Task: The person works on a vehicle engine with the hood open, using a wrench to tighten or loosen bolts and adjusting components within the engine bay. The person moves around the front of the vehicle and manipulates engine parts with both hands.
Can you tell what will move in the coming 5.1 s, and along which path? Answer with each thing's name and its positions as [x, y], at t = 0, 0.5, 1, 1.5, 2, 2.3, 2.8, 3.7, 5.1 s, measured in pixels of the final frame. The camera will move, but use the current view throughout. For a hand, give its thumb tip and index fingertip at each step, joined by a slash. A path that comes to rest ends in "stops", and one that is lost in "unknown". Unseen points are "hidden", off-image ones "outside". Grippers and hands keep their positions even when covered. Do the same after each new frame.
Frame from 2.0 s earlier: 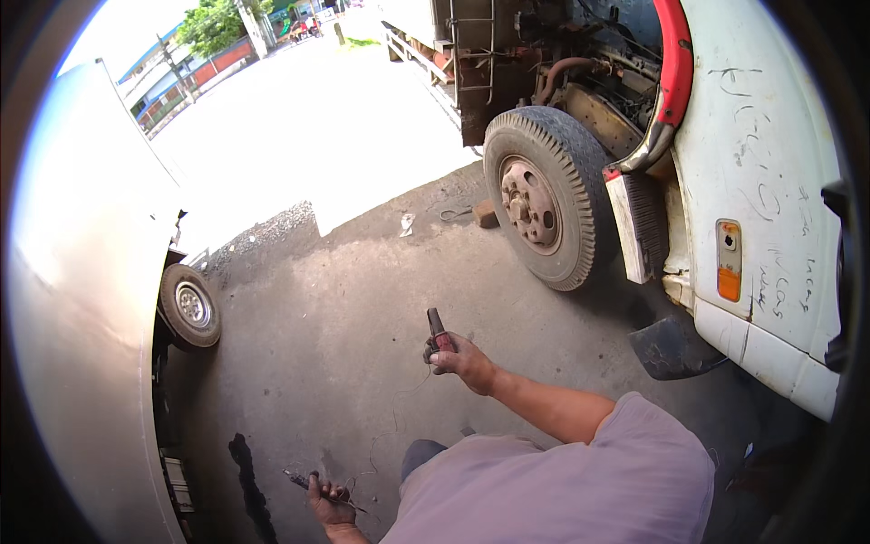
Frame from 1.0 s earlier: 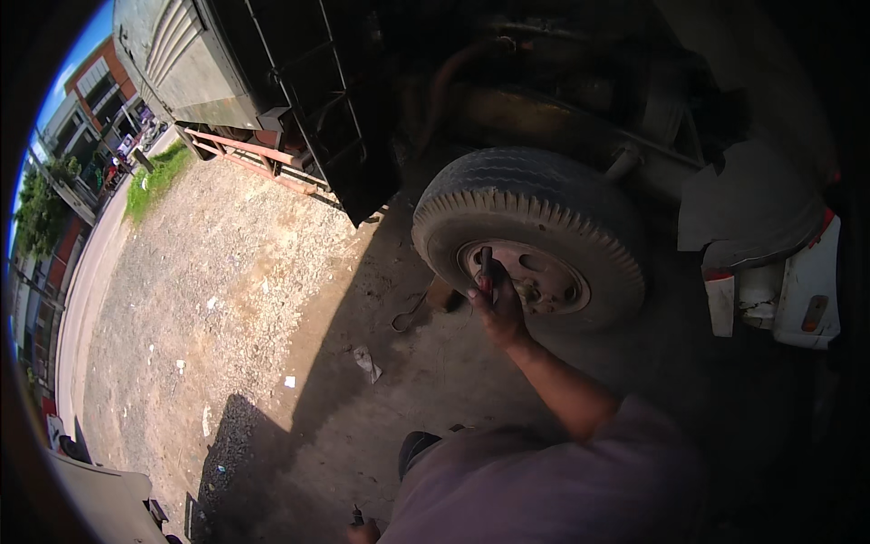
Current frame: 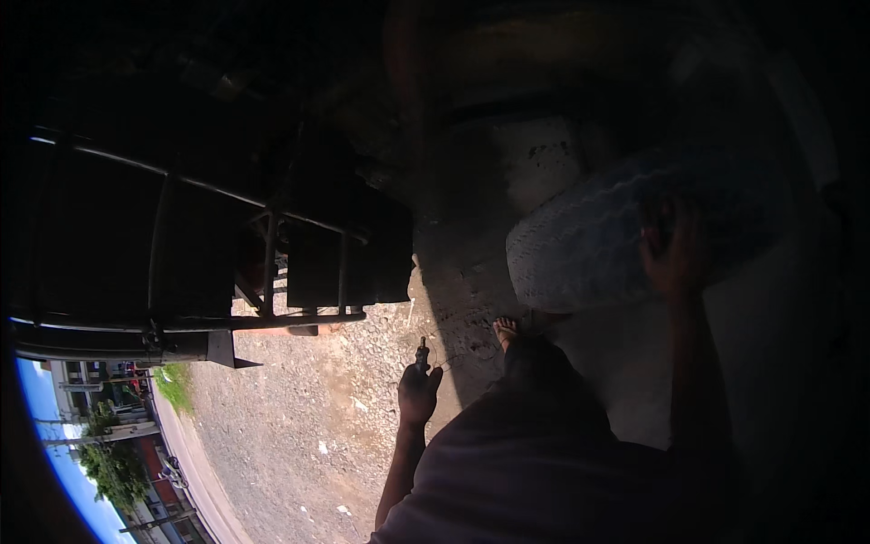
red-handled pliers: [659, 228] [666, 222] [668, 211] [673, 229] [672, 237] [726, 102] outside outside outside
test light with probe and wire: [421, 359] [447, 205] [467, 168] [515, 106] outside outside outside hidden [580, 31]
left hand: [439, 372]/[426, 353] [450, 225]/[459, 212] [471, 171]/[471, 172] [510, 110]/[514, 99] outside outside outside outside [572, 36]/[583, 36]
right hand: [649, 233]/[678, 198] [664, 222]/[693, 197] [653, 199]/[700, 212] [659, 212]/[705, 233] [659, 216]/[703, 250] [705, 82]/[740, 98] outside outside [582, 37]/[587, 13]

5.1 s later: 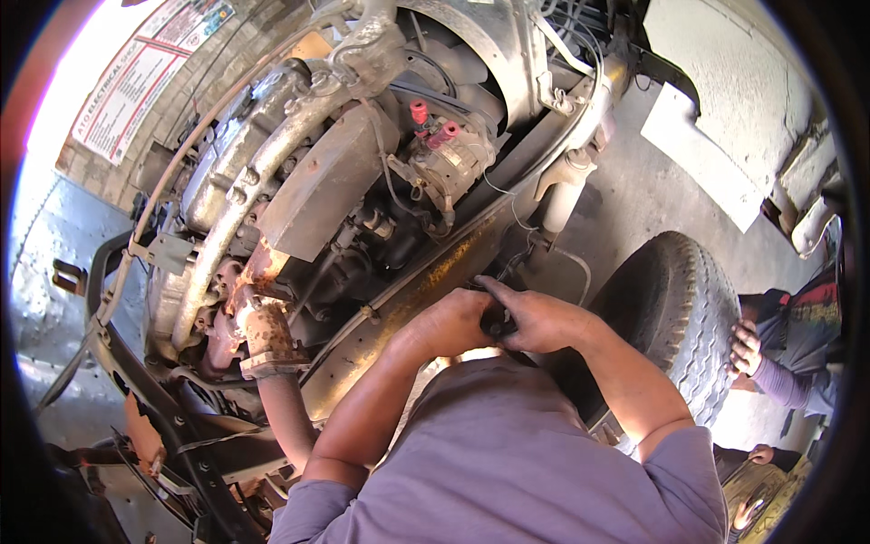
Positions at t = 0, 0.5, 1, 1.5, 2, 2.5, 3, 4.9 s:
test light with probe and wire: [495, 321] [526, 288] [517, 289] [530, 307] [527, 323] [516, 326] [513, 322] [482, 291]
small round wiring connector: hidden hidden [406, 229] [403, 225] [411, 240] [441, 236] [440, 236] [442, 229]
left hand: [493, 342]/[497, 319] [436, 247]/[432, 232] [405, 230]/[404, 228] [407, 228]/[404, 222] [427, 243]/[416, 229] [441, 230]/[441, 225] [451, 240]/[444, 228] [447, 228]/[446, 224]
right hand: [507, 341]/[485, 279] [521, 293]/[524, 278] [512, 292]/[510, 270] [516, 286]/[513, 272] [515, 295]/[507, 287] [503, 301]/[494, 294] [492, 289]/[487, 268] [463, 248]/[467, 246]

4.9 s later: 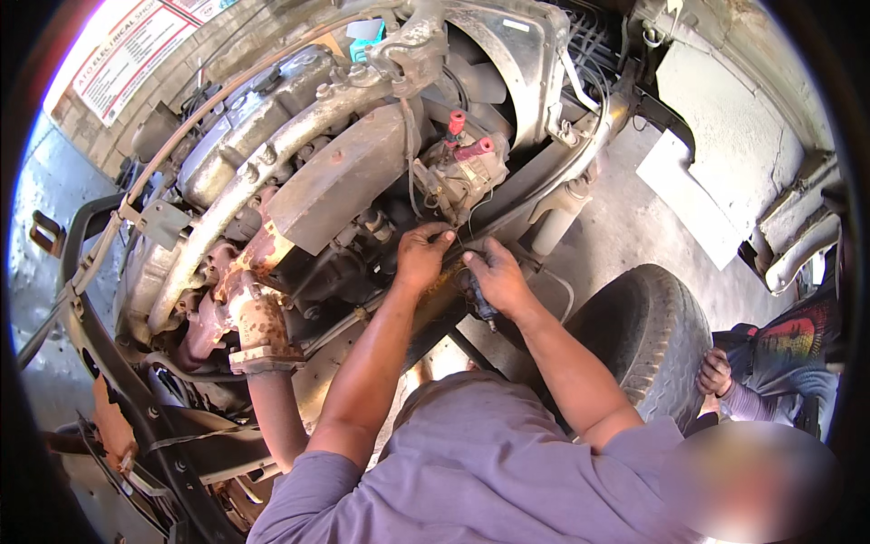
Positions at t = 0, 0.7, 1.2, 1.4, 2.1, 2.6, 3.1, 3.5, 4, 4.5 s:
test light with probe and wire: [480, 299] [482, 298] [479, 294] [482, 295] [478, 291] [509, 233] [520, 299] [501, 301] [491, 304] [483, 299]
right hand: [467, 255]/[469, 254] [469, 254]/[469, 255] [468, 250]/[468, 251] [469, 254]/[470, 254] [466, 252]/[466, 248] [503, 187]/[500, 188] [496, 258]/[487, 246] [475, 254]/[474, 242] [473, 245]/[482, 242] [471, 243]/[477, 239]

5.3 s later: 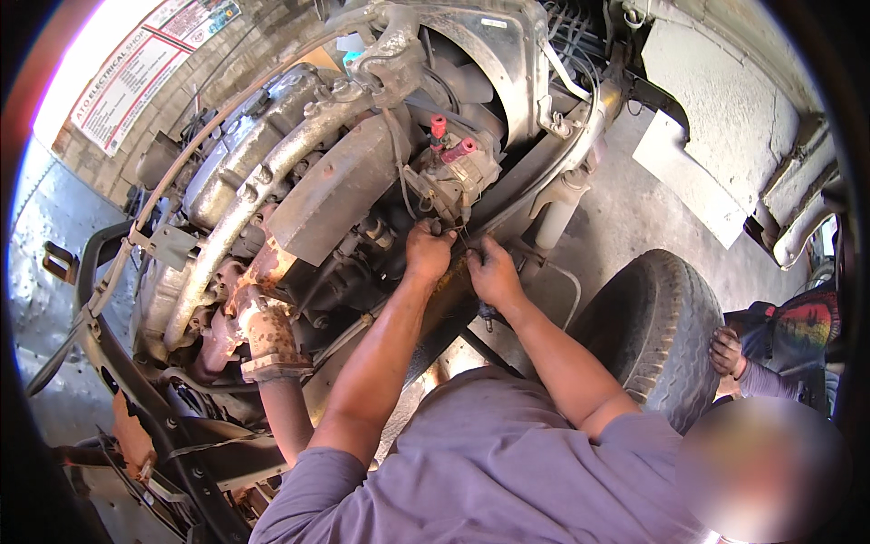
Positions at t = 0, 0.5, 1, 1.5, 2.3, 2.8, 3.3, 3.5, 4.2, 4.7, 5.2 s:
test light with probe and wire: [485, 307] [489, 311] [487, 309] [531, 329] [484, 270] [498, 284] [506, 297] [505, 290] [515, 278] stops
small round wiring connector: [440, 228] [441, 229] [439, 234] [444, 244] [439, 238] [438, 237] [457, 209] [457, 205] [461, 205] stops
left hand: [452, 231]/[440, 234] [453, 233]/[440, 236] [450, 238]/[438, 237] [453, 245]/[446, 228] [451, 238]/[440, 235] [446, 244]/[433, 210] [464, 212]/[461, 194] [463, 209]/[459, 191] [465, 210]/[465, 190] stops
right hand: [470, 253]/[475, 249] [470, 254]/[477, 249] [469, 258]/[475, 251] [508, 286]/[507, 275] [442, 216]/[451, 232] [467, 213]/[471, 224] [489, 246]/[483, 228] [486, 235]/[478, 225] [485, 222]/[475, 218] [488, 222]/[478, 217] [490, 228]/[479, 222]

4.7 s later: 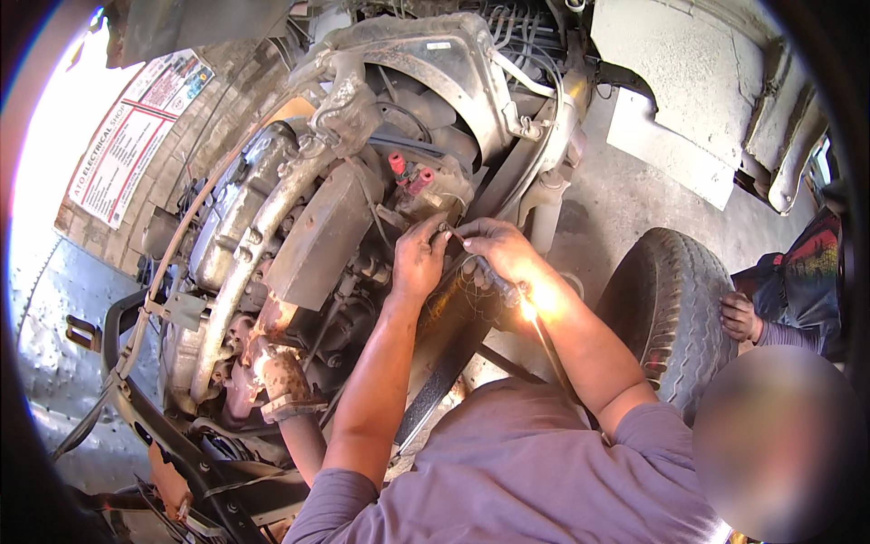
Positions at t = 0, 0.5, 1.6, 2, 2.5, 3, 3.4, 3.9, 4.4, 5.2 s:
test light with probe and wire: [507, 288] [507, 294] [502, 290] [504, 294] [504, 292] [508, 292] [515, 316] [488, 291] [478, 284] [475, 280]
small round wiring connector: [443, 230] [444, 230] [445, 230] [444, 229] [444, 228] [442, 230] [439, 274] [427, 281] [413, 291] [422, 264]
left hand: [447, 234]/[443, 214] [446, 236]/[442, 215] [445, 237]/[443, 216] [446, 236]/[442, 216] [447, 236]/[442, 215] [445, 242]/[439, 218] [447, 281]/[431, 258] [435, 288]/[427, 274] [422, 293]/[412, 279] [432, 271]/[421, 256]
right hand: [466, 241]/[457, 239] [468, 247]/[459, 243] [464, 245]/[455, 242] [467, 245]/[458, 242] [467, 246]/[459, 243] [472, 250]/[463, 243] [467, 266]/[471, 273] [442, 232]/[452, 248] [433, 232]/[437, 243] [436, 229]/[436, 240]

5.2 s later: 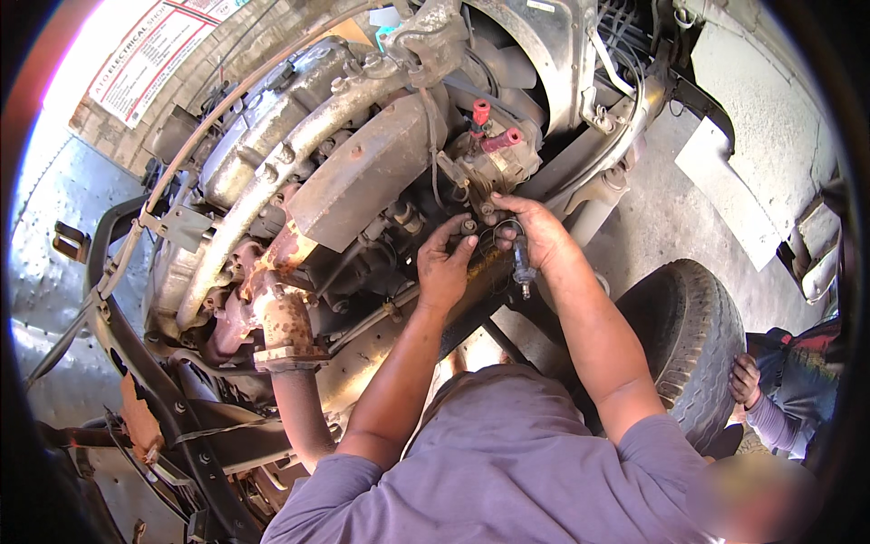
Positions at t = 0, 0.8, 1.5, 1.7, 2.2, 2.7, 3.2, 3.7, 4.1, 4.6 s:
small round wiring connector: [468, 227] [466, 229] [457, 240] [446, 228] [444, 222] [464, 232] [465, 237] [466, 233] [466, 240] [468, 232]
left hand: [476, 238]/[467, 218] [473, 241]/[466, 220] [466, 248]/[457, 230] [451, 235]/[448, 222] [442, 227]/[449, 220] [467, 242]/[466, 225] [471, 248]/[470, 232] [470, 245]/[470, 228] stops
right hand: [494, 195]/[490, 206] [493, 194]/[489, 206] [482, 203]/[481, 209] [476, 197]/[477, 205] [472, 190]/[472, 200] [484, 194]/[481, 205] [486, 197]/[481, 207] stops

